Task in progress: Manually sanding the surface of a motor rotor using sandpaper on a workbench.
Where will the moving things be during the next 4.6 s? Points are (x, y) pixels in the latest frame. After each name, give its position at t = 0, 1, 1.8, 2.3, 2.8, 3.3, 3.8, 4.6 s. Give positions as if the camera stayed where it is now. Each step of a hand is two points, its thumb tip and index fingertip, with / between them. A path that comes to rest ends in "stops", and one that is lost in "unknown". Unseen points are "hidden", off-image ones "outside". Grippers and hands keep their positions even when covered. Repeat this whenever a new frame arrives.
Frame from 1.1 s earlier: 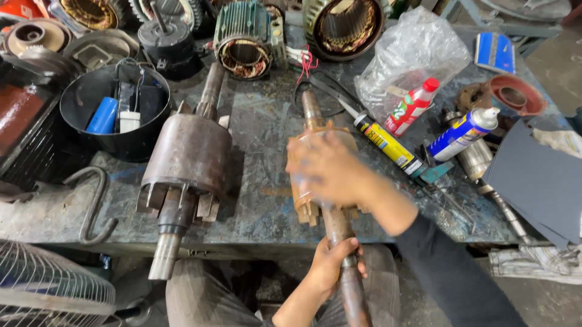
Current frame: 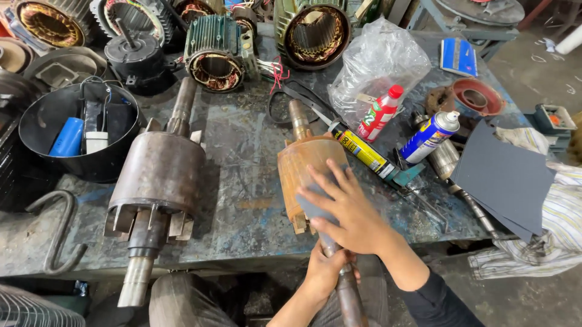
small gray sandpaper piece: (325, 196) (322, 145) (321, 188) (307, 144) (309, 141) (328, 177) (327, 184) (322, 169)
left hand: (352, 251)/(348, 244) (358, 245)/(349, 246) (357, 246)/(352, 238) (361, 245)/(345, 238) stops
right hand: (312, 220)/(298, 190) (315, 142)/(311, 122) (314, 200)/(302, 178) (292, 143)/(288, 128) (294, 141)/(289, 126) (321, 191)/(309, 165) (315, 196)/(303, 172) (310, 176)/(298, 155)

